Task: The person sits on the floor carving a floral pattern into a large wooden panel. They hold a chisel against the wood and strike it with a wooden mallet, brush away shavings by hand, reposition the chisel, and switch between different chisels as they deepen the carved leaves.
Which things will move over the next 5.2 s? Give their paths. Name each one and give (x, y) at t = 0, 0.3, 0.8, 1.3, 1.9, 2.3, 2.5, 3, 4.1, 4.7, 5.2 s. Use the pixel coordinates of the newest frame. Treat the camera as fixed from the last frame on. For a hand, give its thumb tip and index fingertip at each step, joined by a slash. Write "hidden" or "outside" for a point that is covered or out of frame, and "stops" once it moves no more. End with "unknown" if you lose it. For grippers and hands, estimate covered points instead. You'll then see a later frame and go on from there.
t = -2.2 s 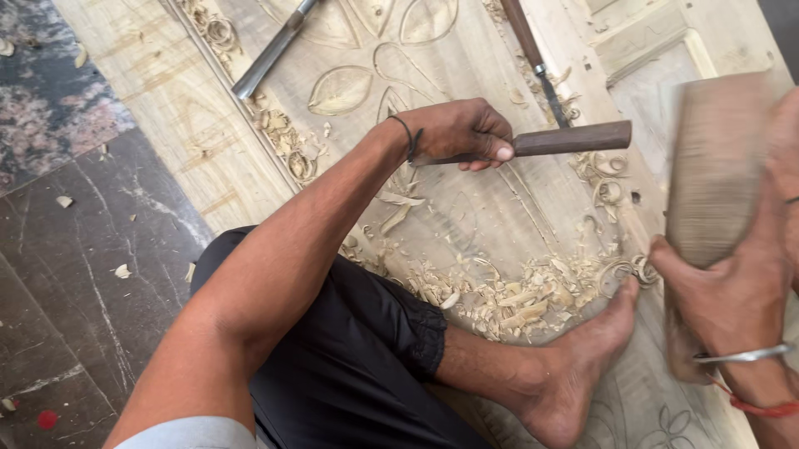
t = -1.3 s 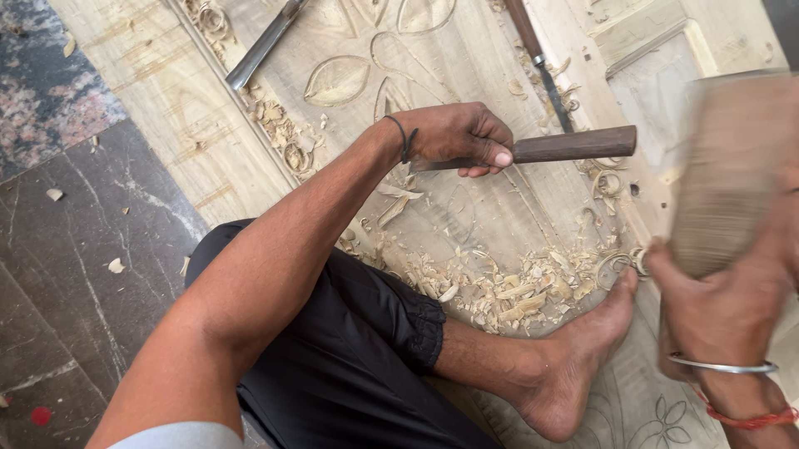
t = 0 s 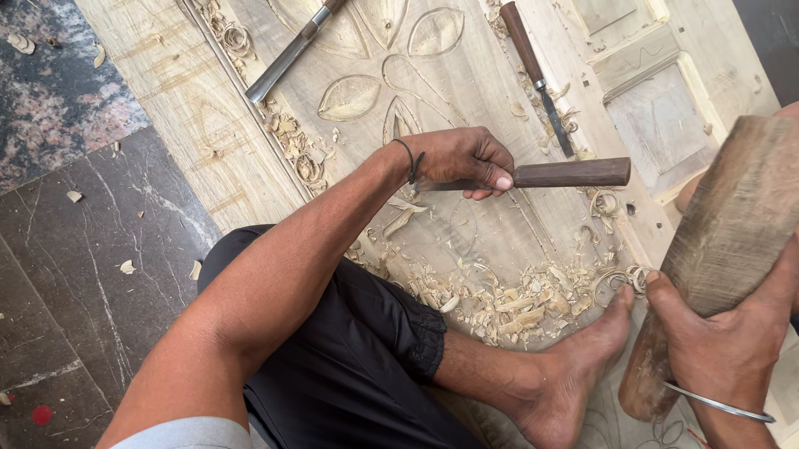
wide flat chisel with dark wooden handle: (522, 176) (520, 175) (519, 175) (519, 176) (517, 184) (515, 181) (511, 132) (389, 3) (358, 59) (372, 55) (366, 61)
wooden block mallet: (714, 256) (706, 246) (713, 257) (708, 256) (687, 261) (656, 260) (664, 247) (565, 179) (543, 167) stops
left hand: (513, 190)/(494, 198) (508, 190)/(492, 198) (508, 191)/(496, 196) (509, 191)/(495, 197) (505, 198)/(490, 202) (504, 196)/(494, 200) (492, 147)/(484, 155) (406, 17)/outside (406, 91)/(415, 98) (404, 77)/(410, 85) (395, 77)/(401, 77)
right hand: (650, 277)/(784, 228) (621, 274)/(733, 214) (648, 283)/(774, 228) (641, 279)/(769, 218) (632, 277)/(742, 219) (620, 286)/(708, 213) (621, 273)/(692, 199) (552, 204)/(583, 156) (524, 188)/(564, 148) stops

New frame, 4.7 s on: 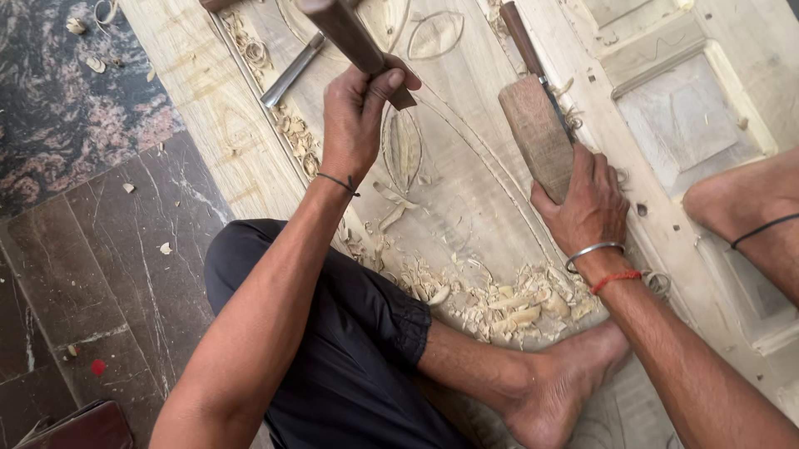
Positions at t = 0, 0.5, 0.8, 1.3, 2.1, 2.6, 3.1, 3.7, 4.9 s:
wide flat chisel with dark wooden handle: (370, 60) (366, 65) (394, 87) (410, 127) (427, 147) (444, 151) (427, 115) (313, 37) (303, 35)
wooden block mallet: (551, 165) (550, 165) (550, 163) (552, 166) (552, 164) (548, 161) (549, 165) (515, 166) (515, 166)
left hand: (399, 80)/(408, 87) (393, 80)/(402, 80) (419, 113)/(420, 125) (413, 137)/(414, 143) (439, 154)/(439, 169) (451, 158)/(443, 167) (442, 120)/(454, 137) (326, 21)/(358, 45) (315, 18)/(357, 42)
right hand: (533, 188)/(576, 148) (535, 189)/(578, 148) (535, 186)/(578, 143) (537, 185)/(579, 144) (541, 186)/(585, 145) (537, 183)/(580, 143) (539, 183)/(583, 144) (451, 133)/(456, 108) (427, 261)/(435, 260)

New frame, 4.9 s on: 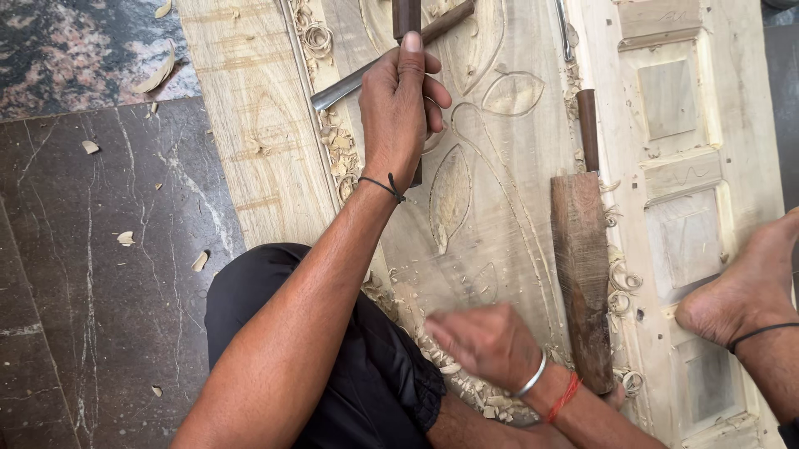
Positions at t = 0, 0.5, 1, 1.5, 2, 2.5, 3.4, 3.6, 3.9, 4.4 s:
wide flat chisel with dark wooden handle: (409, 62) (407, 58) (407, 53) (408, 54) (380, 41) (306, 73) stops
wooden block mallet: (583, 274) (583, 274) (583, 274) (583, 274) (583, 274) (583, 274) (583, 274) (583, 274) (584, 263) (699, 130)
gouge chisel with shiny metal ferrule: (381, 65) (381, 65) (381, 65) (381, 65) (381, 65) (381, 65) (480, 54) (487, 68) (498, 76) (501, 81)
left hand: (412, 38)/(437, 74) (412, 37)/(430, 69) (416, 57)/(428, 64) (418, 64)/(427, 57) (380, 51)/(371, 27) (362, 67)/(360, 26) (475, 89)/(474, 90) (481, 98)/(481, 99) (490, 103)/(485, 113) (494, 95)/(488, 115)
right hand: (433, 315)/(436, 312) (443, 249)/(449, 237) (530, 198)/(530, 192) (441, 266)/(443, 269) (623, 178)/(617, 175) (573, 195)/(578, 177) (574, 200)/(577, 191) (577, 198)/(579, 188) (553, 233)/(606, 202) (639, 175)/(705, 125)

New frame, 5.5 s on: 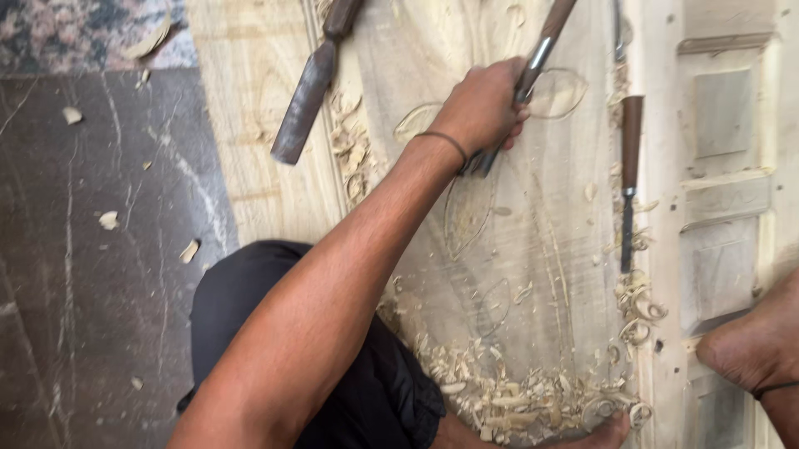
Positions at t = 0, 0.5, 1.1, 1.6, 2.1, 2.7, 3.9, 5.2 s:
wooden block mallet: hidden (756, 19) outside outside outside outside outside outside
gouge chisel with shiny metal ferrule: (538, 60) (544, 75) (540, 82) (539, 96) (539, 44) (550, 73) (546, 97) (532, 100)
left hand: (522, 95)/(524, 97) (526, 107)/(526, 117) (520, 123)/(520, 121) (520, 135)/(518, 137) (533, 95)/(528, 97) (529, 119)/(529, 107) (529, 143)/(526, 128) (522, 146)/(518, 136)
right hand: (682, 272)/(731, 244) (682, 270)/(723, 244) (683, 264)/(714, 241) (701, 39)/outside (736, 32)/(728, 33) (706, 290)/(715, 260) (700, 318)/(711, 274) (703, 66)/outside

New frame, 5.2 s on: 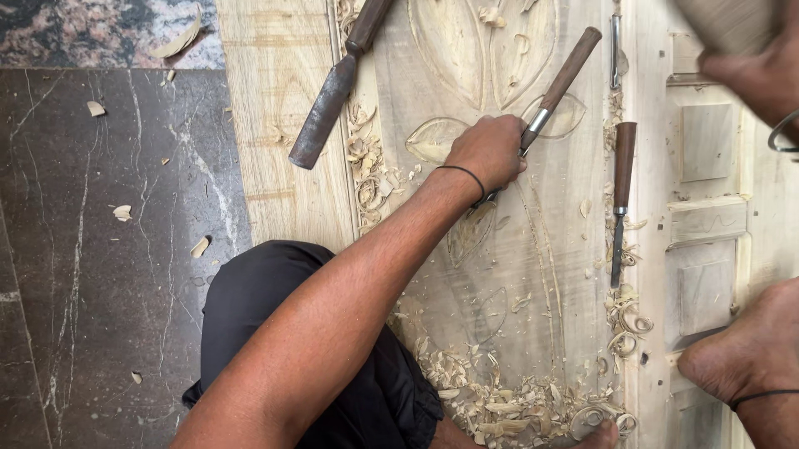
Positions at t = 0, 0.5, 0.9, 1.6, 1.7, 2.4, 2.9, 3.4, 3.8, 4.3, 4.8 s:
wooden block mallet: (730, 25) (679, 44) (749, 73) (761, 73) (764, 78) (762, 111) (684, 52) (752, 90) (676, 57) (681, 72) (668, 79)
gouge chisel with shiny metal ferrule: (537, 122) (540, 133) (539, 138) (539, 115) (539, 120) (544, 128) (540, 137) (538, 140) (533, 145) (532, 151) (530, 169)
left hand: (523, 164)/(519, 154) (521, 177)/(523, 161) (519, 183)/(522, 162) (525, 163)/(521, 146) (526, 165)/(521, 146) (523, 174)/(524, 161) (519, 178)/(523, 163) (511, 177)/(520, 163) (513, 184)/(515, 168) (510, 190)/(513, 175) (508, 202)/(510, 181)
right hand: (692, 100)/(719, 36) (692, 98)/(725, 25) (697, 84)/(730, 43) (718, 65)/(750, 44) (728, 63)/(749, 48) (731, 57)/(726, 68) (687, 100)/(722, 35) (704, 95)/(768, 32) (683, 116)/(724, 37) (686, 133)/(732, 49) (663, 145)/(699, 70)

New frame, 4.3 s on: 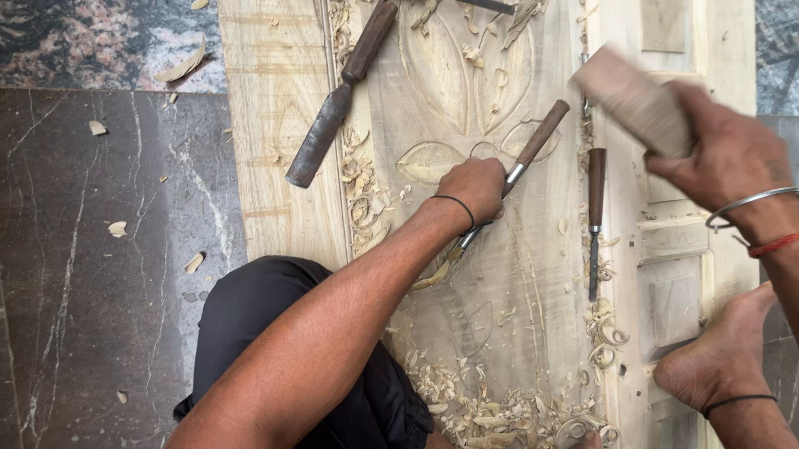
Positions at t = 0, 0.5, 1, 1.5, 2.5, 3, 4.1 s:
wooden block mallet: (643, 106) (632, 112) (585, 277) (549, 274) (547, 274) (547, 275) (701, 23)
gouge chisel with shiny metal ferrule: (513, 175) (511, 192) (483, 58) (489, 93) (497, 97) (491, 88) (523, 101)
left hand: (493, 211)/(496, 197) (492, 222)/(493, 202) (492, 102)/(481, 87) (490, 131)/(487, 121) (492, 129)/(496, 124) (488, 125)/(491, 117) (510, 136)/(511, 136)
right hand: (650, 160)/(685, 88) (630, 171)/(658, 105) (560, 271)/(606, 241) (524, 287)/(567, 272) (523, 286)/(564, 275) (524, 292)/(568, 271) (673, 63)/(717, 16)

